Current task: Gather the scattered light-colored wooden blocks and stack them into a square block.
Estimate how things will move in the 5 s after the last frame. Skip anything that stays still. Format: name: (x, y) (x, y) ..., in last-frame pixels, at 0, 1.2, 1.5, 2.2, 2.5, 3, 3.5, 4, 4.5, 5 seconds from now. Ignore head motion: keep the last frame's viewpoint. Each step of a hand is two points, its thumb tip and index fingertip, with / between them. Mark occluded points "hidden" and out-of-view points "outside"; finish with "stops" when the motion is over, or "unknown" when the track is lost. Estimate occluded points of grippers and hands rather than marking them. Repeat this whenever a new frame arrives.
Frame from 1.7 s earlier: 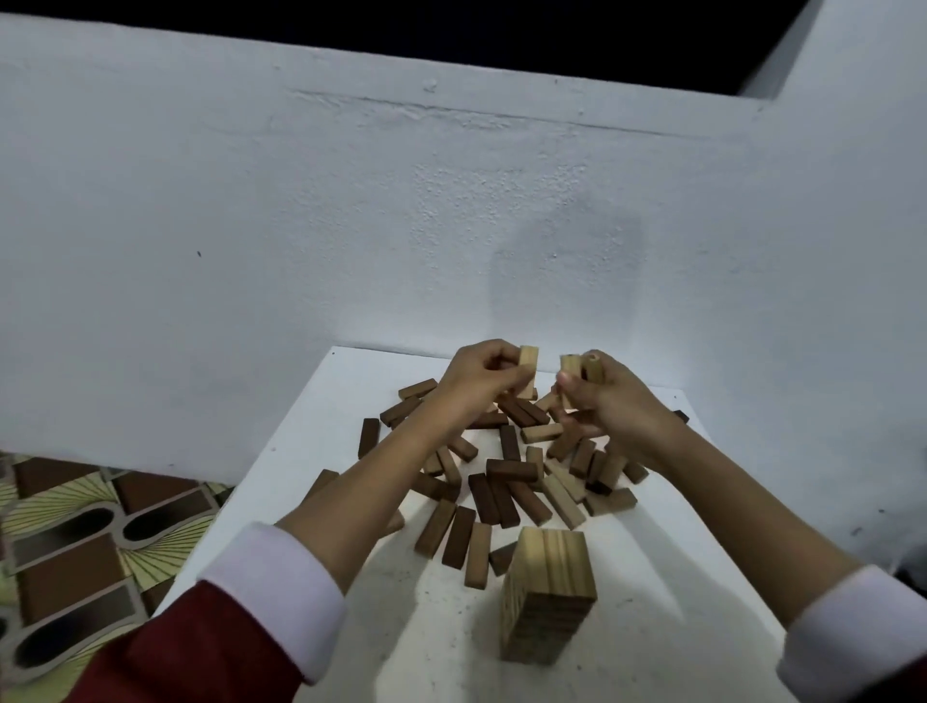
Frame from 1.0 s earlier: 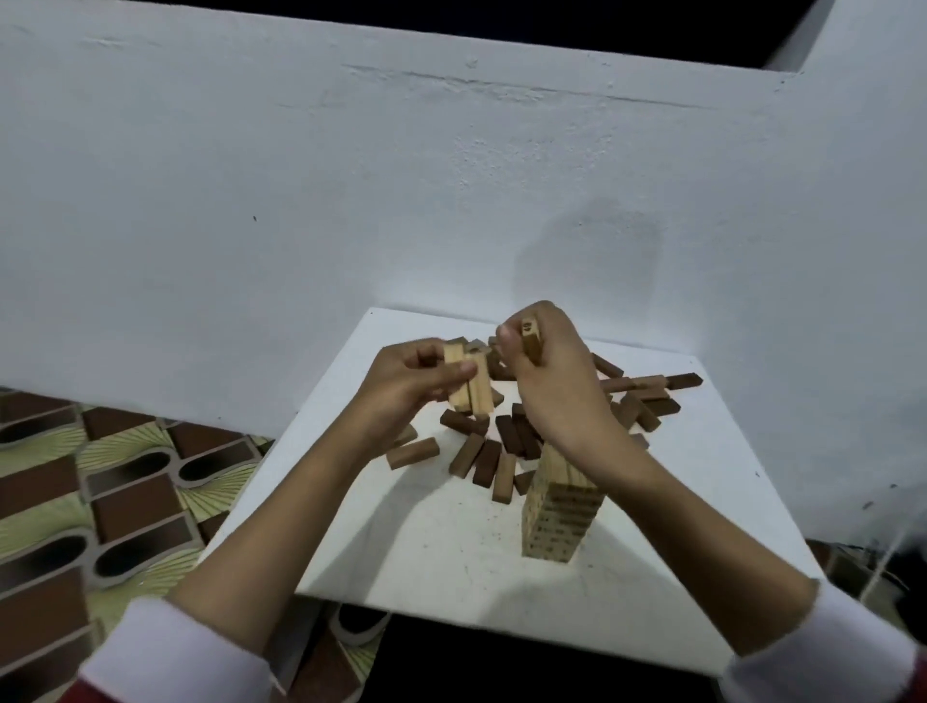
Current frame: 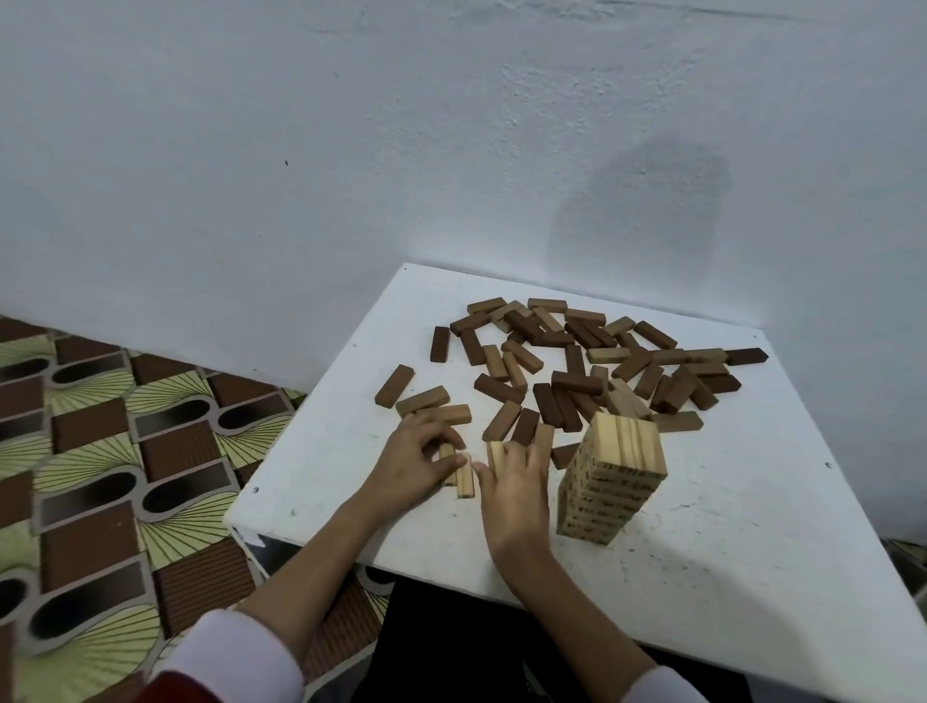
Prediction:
bunch of light wooden blocks: (463, 471) (469, 470) (472, 469) (471, 469) (473, 469) (473, 470) (468, 470) (483, 357) (642, 416) (638, 436)
left hand: (465, 455)/(463, 447) (476, 491)/(479, 424) (482, 494)/(480, 419) (487, 498)/(478, 419) (483, 493)/(478, 419) (485, 496)/(478, 419) (470, 494)/(473, 419) (492, 392)/(473, 292) (638, 451)/(642, 341) (636, 465)/(647, 359)
right hand: (478, 456)/(499, 449) (511, 490)/(506, 439) (512, 490)/(507, 442) (510, 490)/(506, 445) (512, 488)/(507, 446) (512, 490)/(505, 446) (500, 479)/(495, 447) (497, 388)/(502, 325) (655, 460)/(654, 379) (648, 470)/(642, 403)

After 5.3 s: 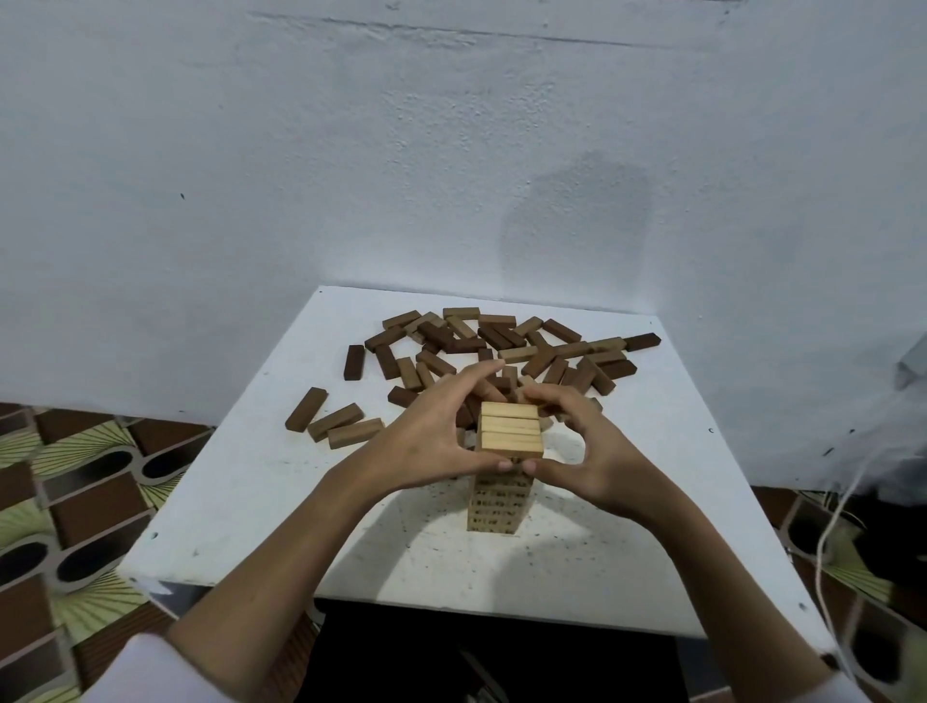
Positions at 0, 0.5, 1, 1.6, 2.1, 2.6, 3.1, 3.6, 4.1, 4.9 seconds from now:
left hand: (514, 462)/(508, 359) (511, 459)/(506, 362) (519, 459)/(487, 361) (525, 468)/(477, 384) (496, 457)/(479, 388) (492, 451)/(480, 386) (494, 456)/(479, 388) (493, 455)/(479, 389) (495, 480)/(478, 395) (458, 519)/(462, 429)
right hand: (515, 463)/(519, 389) (514, 465)/(514, 388) (515, 462)/(532, 376) (513, 464)/(532, 391) (515, 456)/(528, 389) (514, 445)/(530, 391) (512, 451)/(526, 390) (516, 448)/(525, 392) (512, 462)/(527, 397) (540, 503)/(539, 431)

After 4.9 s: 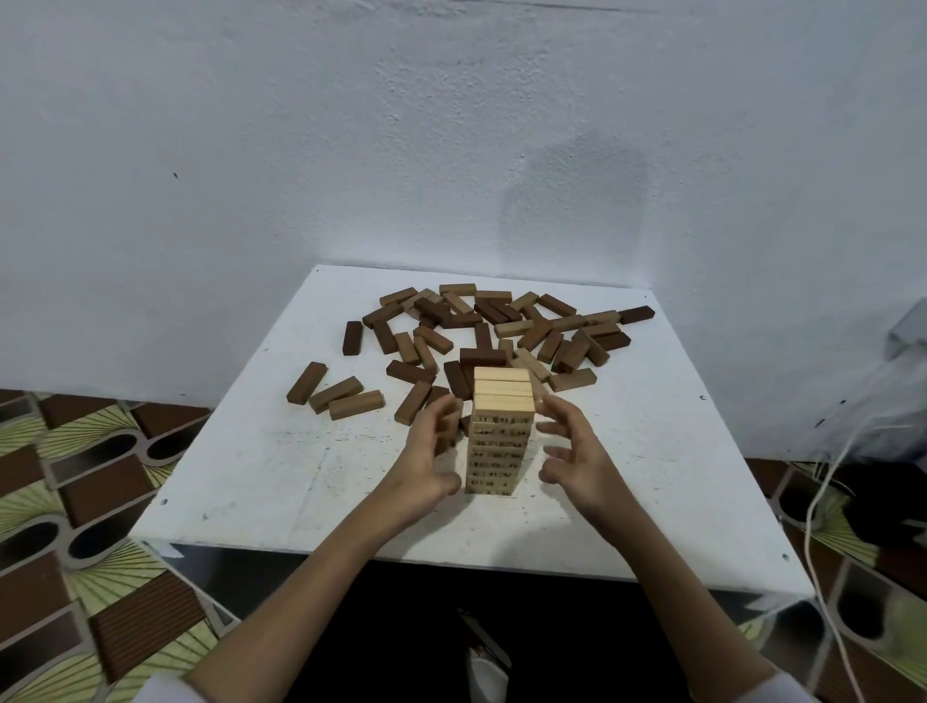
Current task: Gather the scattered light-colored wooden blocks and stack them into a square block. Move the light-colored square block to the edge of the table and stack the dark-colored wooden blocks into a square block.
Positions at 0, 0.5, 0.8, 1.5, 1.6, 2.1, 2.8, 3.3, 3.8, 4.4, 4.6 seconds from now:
light wooden block tower: (500, 432) (500, 432) (501, 426) (505, 427) (512, 426) (586, 415) (670, 362) (678, 346) stops
bunch of light wooden blocks: (503, 390) (503, 390) (502, 389) (506, 390) (513, 390) (587, 380) (678, 332) (692, 312) stops
left hand: (456, 481)/(459, 395) (485, 502)/(483, 419) (482, 497)/(488, 412) (485, 490)/(481, 407) (492, 491)/(486, 410) (555, 479)/(542, 397) (640, 420)/(617, 354) (652, 400)/(629, 337) (639, 410)/(618, 340) (483, 400)/(495, 370) (423, 406)/(429, 382)
right hand: (535, 464)/(534, 396) (495, 499)/(511, 426) (491, 493)/(500, 423) (493, 491)/(505, 413) (498, 492)/(510, 413) (561, 479)/(571, 410) (641, 428)/(642, 376) (652, 409)/(651, 360) (653, 415)/(688, 357) (519, 453)/(534, 422) (454, 449)/(453, 421)

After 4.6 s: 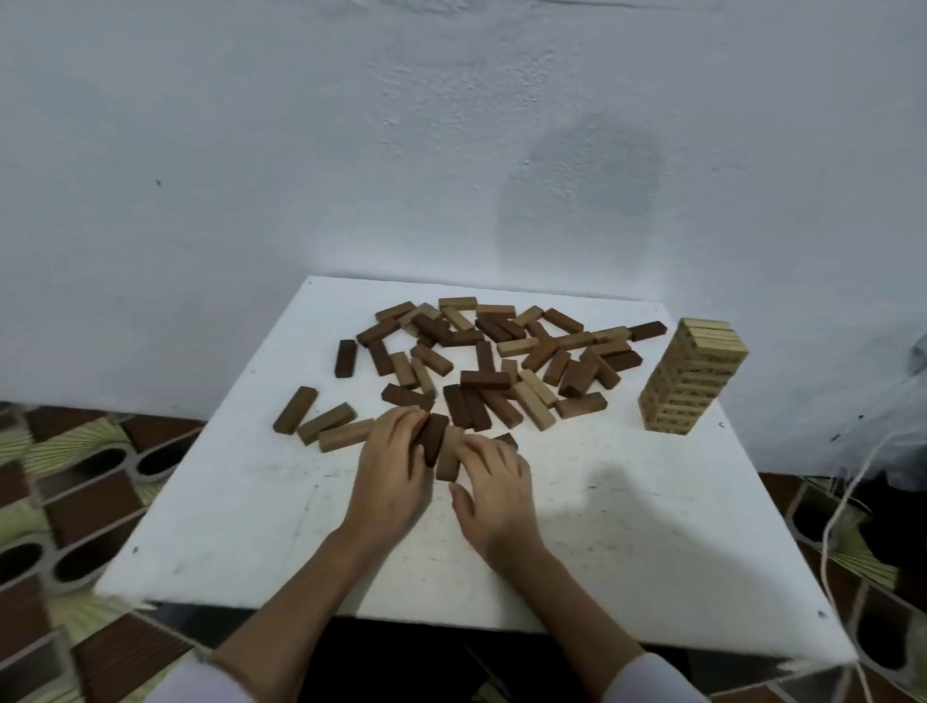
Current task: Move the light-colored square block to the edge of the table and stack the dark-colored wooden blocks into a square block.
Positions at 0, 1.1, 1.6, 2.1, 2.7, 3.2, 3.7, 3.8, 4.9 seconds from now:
three mixed brown wooden blocks: (432, 439) (472, 522) (472, 527) (473, 528) (461, 534) stops
three medium brown wooden blocks: (326, 422) (326, 422) (326, 422) (326, 422) (326, 422) (321, 419) (354, 471) stops
left hand: (420, 440)/(427, 412) (467, 555)/(471, 460) (472, 561)/(470, 458) (474, 563)/(468, 456) (405, 474)/(381, 422) (346, 435)/(339, 416) (381, 491)/(357, 399) (360, 457)/(323, 390) (362, 501)/(320, 406)
right hand: (454, 487)/(453, 456) (482, 557)/(482, 469) (478, 559)/(482, 468) (472, 560)/(482, 464) (482, 486)/(496, 443) (374, 471)/(366, 453) (376, 491)/(393, 426) (371, 491)/(392, 424) (360, 499)/(387, 425)

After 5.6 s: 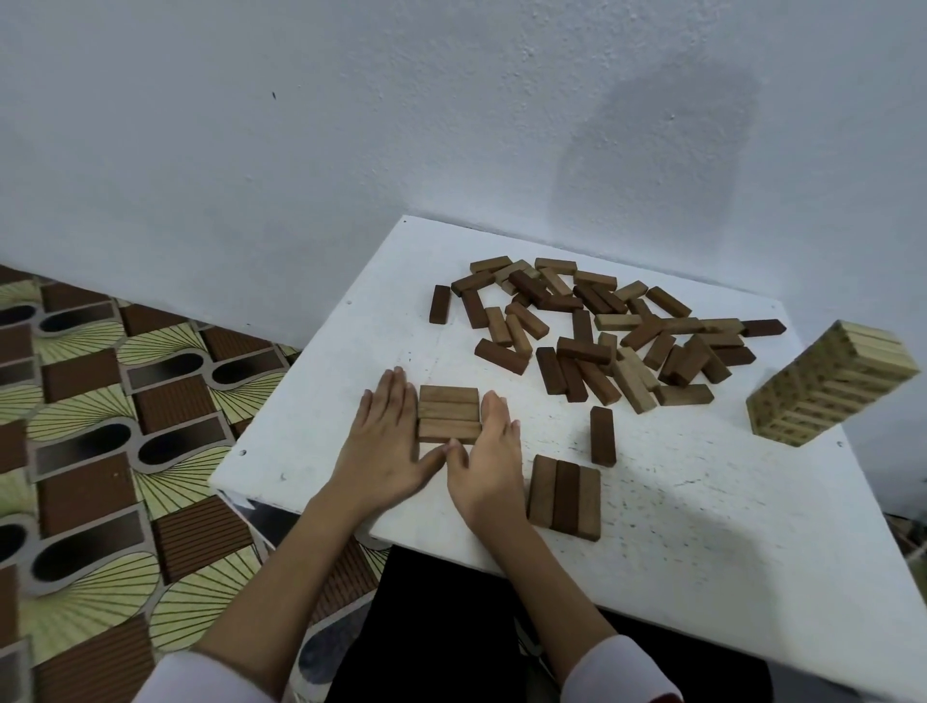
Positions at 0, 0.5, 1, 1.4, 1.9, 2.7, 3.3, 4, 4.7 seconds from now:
three medium brown wooden blocks: (448, 413) (447, 414) (448, 413) (451, 410) (570, 464) (577, 491) stops
left hand: (451, 442)/(409, 370) (444, 438)/(409, 371) (460, 448)/(455, 352) (463, 443)/(454, 343) (575, 498)/(580, 381) (577, 537)/(575, 410) (581, 535)/(539, 414) (593, 548)/(534, 426) (592, 548)/(534, 426)
right hand: (455, 435)/(491, 387) (460, 439)/(498, 382) (459, 444)/(497, 386) (463, 440)/(496, 380) (567, 504)/(585, 410) (568, 532)/(589, 429) (572, 507)/(624, 438) (575, 526)/(618, 453) (584, 529)/(611, 452)

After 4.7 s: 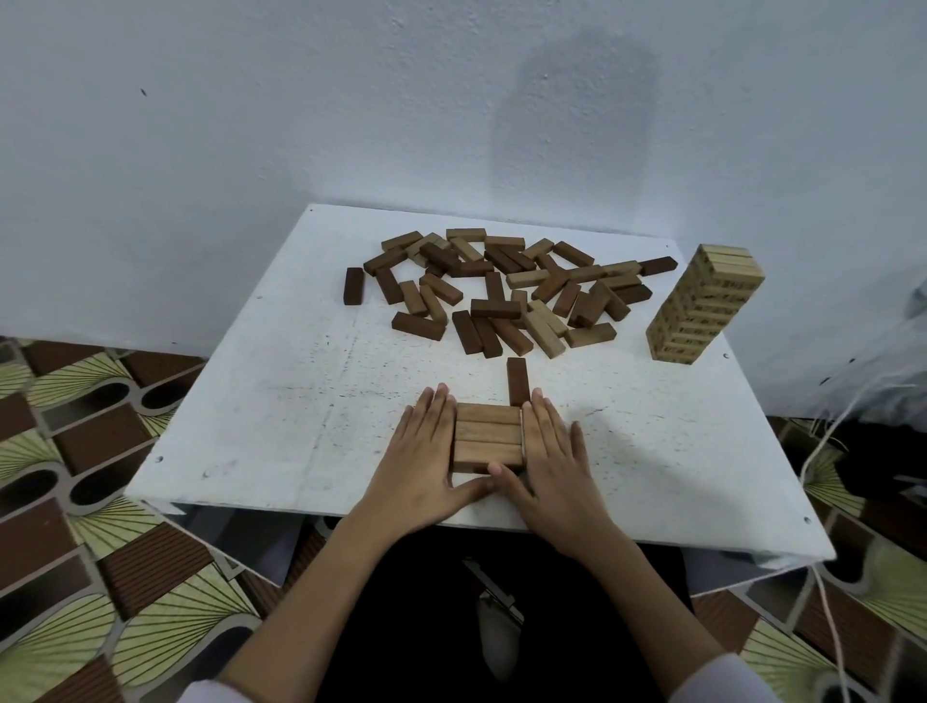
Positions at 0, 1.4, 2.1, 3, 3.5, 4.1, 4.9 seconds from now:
dark brown wooden block: (519, 381) (519, 381) (500, 352) (413, 379) (393, 386) (391, 387) (485, 409)
dark brown wooden block: (419, 326) (419, 326) (413, 359) (387, 372) (374, 388) (373, 387) (464, 407)
dark brown wooden block: (466, 332) (466, 332) (466, 332) (441, 366) (415, 385) (411, 385) (507, 408)
left hand: (504, 478)/(452, 385) (447, 481)/(446, 395) (412, 365)/(422, 344) (426, 404)/(409, 374) (403, 416)/(395, 363) (393, 420)/(378, 335) (492, 443)/(473, 324)
right hand: (494, 463)/(524, 394) (559, 417)/(547, 392) (497, 367)/(504, 344) (452, 352)/(441, 359) (415, 391)/(414, 336) (389, 424)/(393, 366) (475, 444)/(478, 376)

